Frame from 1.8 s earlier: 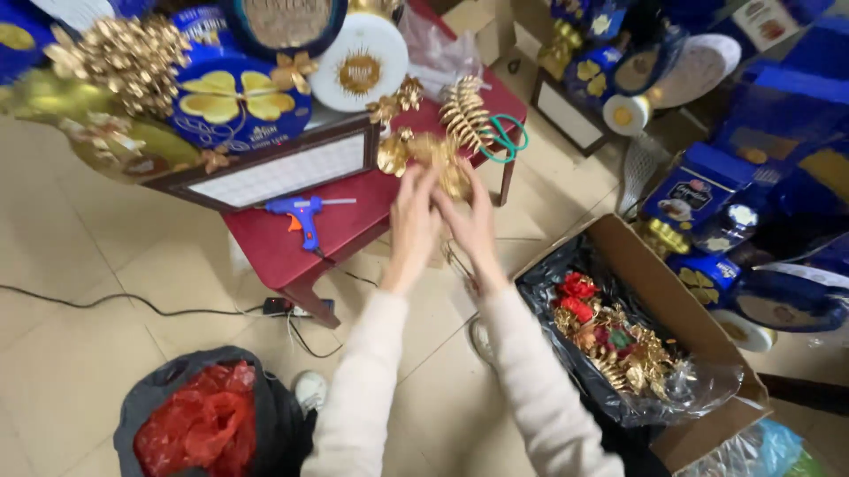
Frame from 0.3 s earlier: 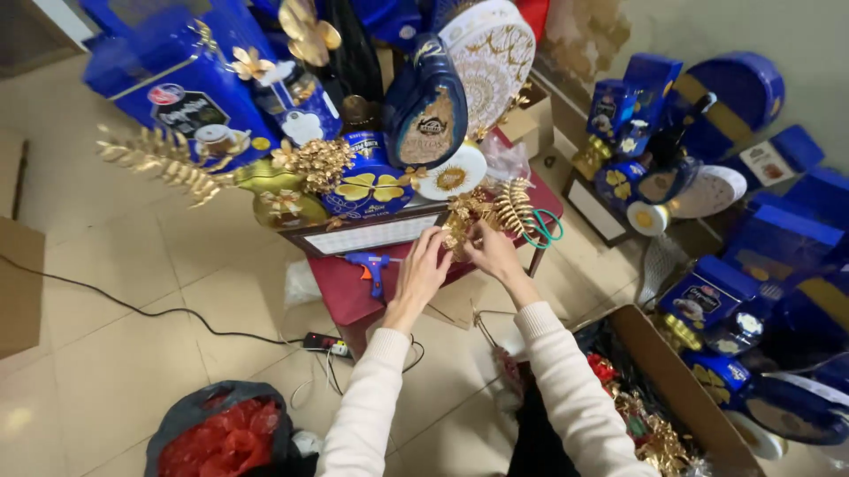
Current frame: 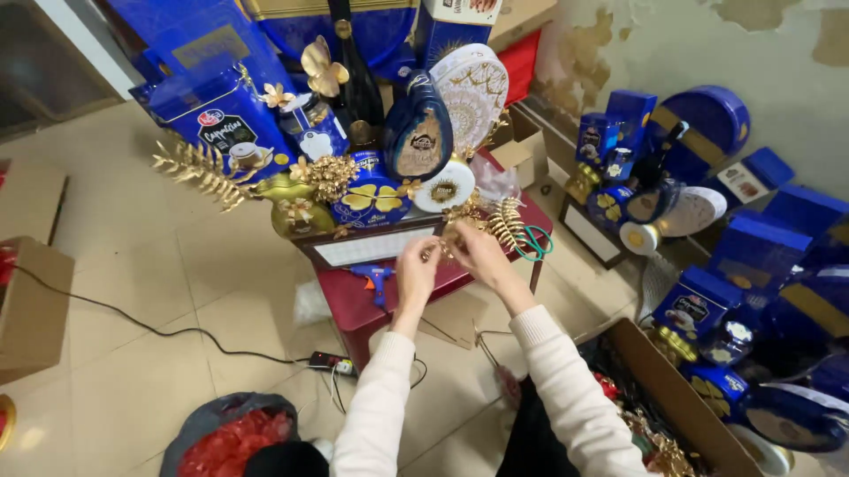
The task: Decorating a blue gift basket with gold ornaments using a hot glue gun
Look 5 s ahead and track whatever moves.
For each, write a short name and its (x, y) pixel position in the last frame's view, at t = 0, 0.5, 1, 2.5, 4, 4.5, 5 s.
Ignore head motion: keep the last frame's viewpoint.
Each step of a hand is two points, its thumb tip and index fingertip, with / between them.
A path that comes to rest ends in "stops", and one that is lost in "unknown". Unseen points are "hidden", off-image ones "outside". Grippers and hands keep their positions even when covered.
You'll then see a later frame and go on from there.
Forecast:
gold filigree butterfly ornament: (447, 242) (430, 224) (420, 209) (405, 235) (414, 246) stops
left hand: (444, 248)/(444, 236) (422, 223)/(417, 219) (412, 214)/(407, 208) (397, 241)/(394, 233) (410, 246)/(413, 242) (413, 242)/(416, 236) (404, 246)/(407, 238)
right hand: (450, 247)/(445, 228) (438, 221)/(442, 220) (429, 211)/(428, 213) (407, 252)/(408, 228) (413, 240)/(437, 215) (414, 238)/(422, 232) (412, 239)/(421, 226)

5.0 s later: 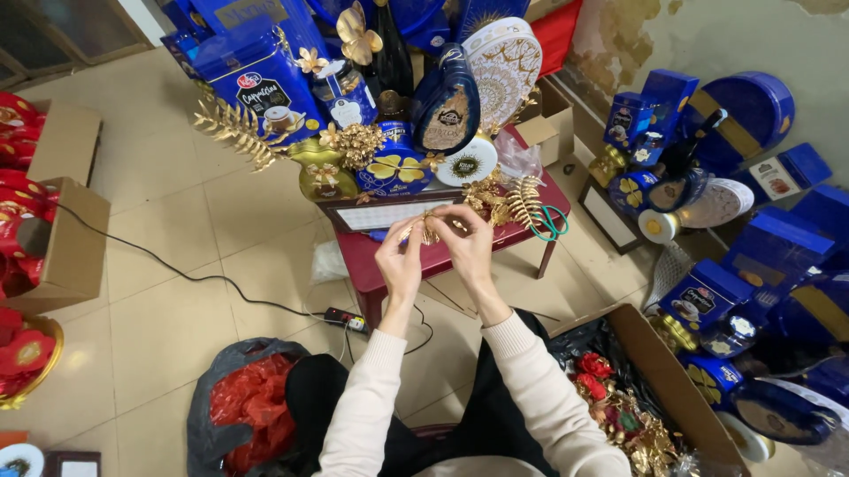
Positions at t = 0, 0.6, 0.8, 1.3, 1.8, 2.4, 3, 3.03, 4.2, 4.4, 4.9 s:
gold filigree butterfly ornament: (428, 229) (425, 225) (432, 227) (423, 242) (430, 235) (437, 228) (417, 159) (419, 149) (413, 58) (415, 58) outside
left hand: (422, 224)/(426, 216) (421, 221)/(423, 215) (424, 217)/(424, 212) (436, 217)/(430, 215) (428, 216)/(417, 198) (441, 242)/(441, 193) (424, 170)/(414, 128) (425, 163)/(409, 119) (384, 322)/(379, 306) stops
right hand: (430, 218)/(441, 205) (428, 224)/(432, 210) (433, 231)/(427, 228) (432, 237)/(423, 236) (442, 235)/(433, 231) (441, 228)/(441, 218) (434, 153)/(434, 145) (434, 143)/(435, 136) (426, 56)/(434, 46) (424, 56)/(434, 44) outside

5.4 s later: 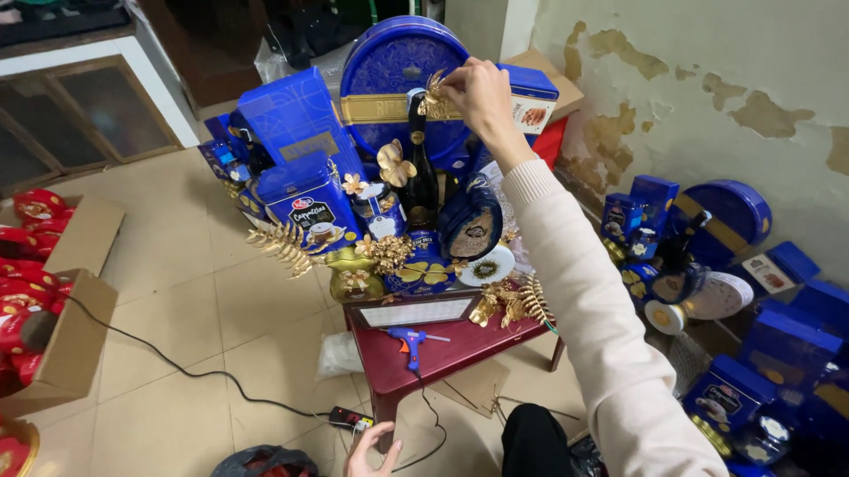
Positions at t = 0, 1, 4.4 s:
gold filigree butterfly ornament: (440, 98) (471, 148) (468, 131)
right hand: (443, 88)/(444, 85) (480, 146)/(489, 141) (481, 125)/(486, 123)

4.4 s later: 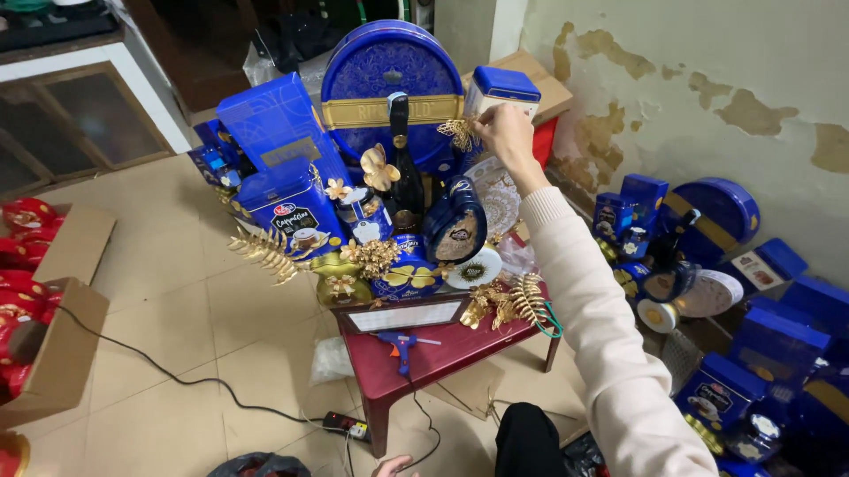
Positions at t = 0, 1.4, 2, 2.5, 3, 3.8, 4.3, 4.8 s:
gold filigree butterfly ornament: (459, 131) (473, 112) (460, 115) (457, 118) (455, 122) (476, 137) (469, 139) (467, 138)
right hand: (471, 125)/(477, 123) (486, 120)/(490, 95) (470, 120)/(474, 96) (449, 121)/(477, 85) (448, 129)/(474, 90) (460, 141)/(491, 106) (483, 117)/(489, 116) (489, 118)/(490, 115)

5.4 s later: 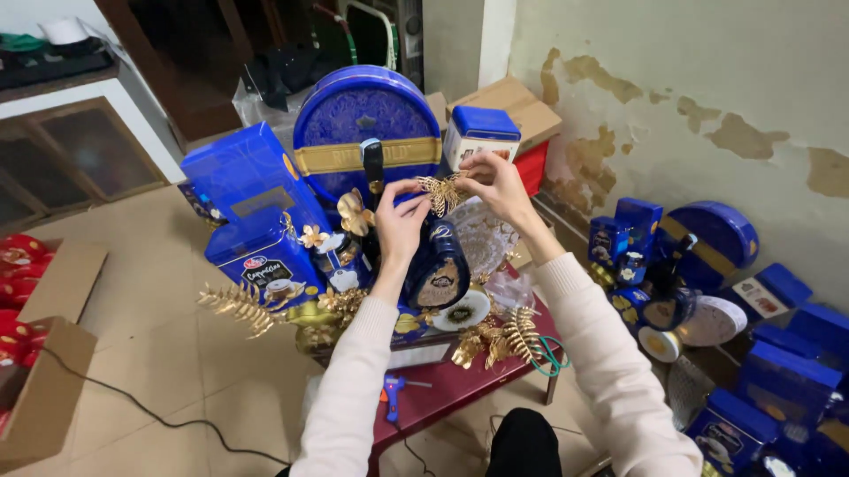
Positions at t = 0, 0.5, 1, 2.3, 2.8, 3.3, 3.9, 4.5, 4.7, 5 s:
gold filigree butterfly ornament: (442, 193) (425, 224) (427, 227) (433, 230) (433, 231) (435, 231) (459, 209) stops
left hand: (429, 205)/(418, 182) (416, 238)/(404, 217) (422, 246)/(400, 220) (436, 253)/(423, 232) (428, 254)/(426, 235) (429, 255)/(427, 239) (446, 210)/(445, 191) (441, 206)/(440, 197) (438, 205)/(439, 196) (417, 218)/(413, 201)
right hand: (454, 184)/(456, 163) (435, 211)/(438, 199) (445, 225)/(430, 197) (451, 238)/(435, 222) (453, 238)/(440, 231) (453, 237)/(443, 231) (467, 224)/(467, 207) (463, 222)/(472, 219) (464, 227)/(474, 224) (464, 224)/(478, 224)

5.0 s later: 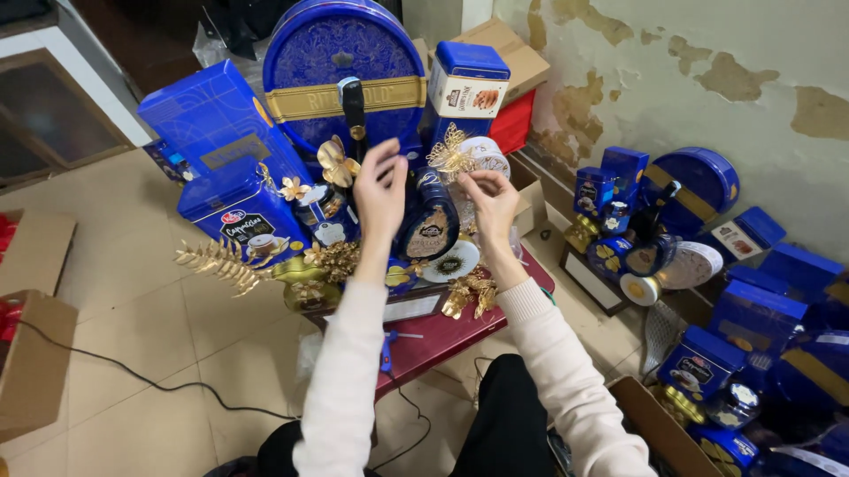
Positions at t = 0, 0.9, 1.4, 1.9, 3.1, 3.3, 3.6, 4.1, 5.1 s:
gold filigree butterfly ornament: (451, 154) (379, 132) (378, 141) (396, 182) (368, 73) (360, 74) (358, 77) (362, 69) (409, 79)
left hand: (409, 169)/(404, 151) (408, 404)/(412, 401) (405, 409)/(409, 404) (407, 414)/(412, 410) stops
right hand: (458, 175)/(471, 174) (398, 125)/(401, 116) (396, 127)/(399, 121) (409, 168)/(402, 154) (391, 65)/(395, 57) (381, 68)/(387, 58) (377, 72)/(384, 65) (385, 61)/(374, 60) (425, 60)/(430, 57)

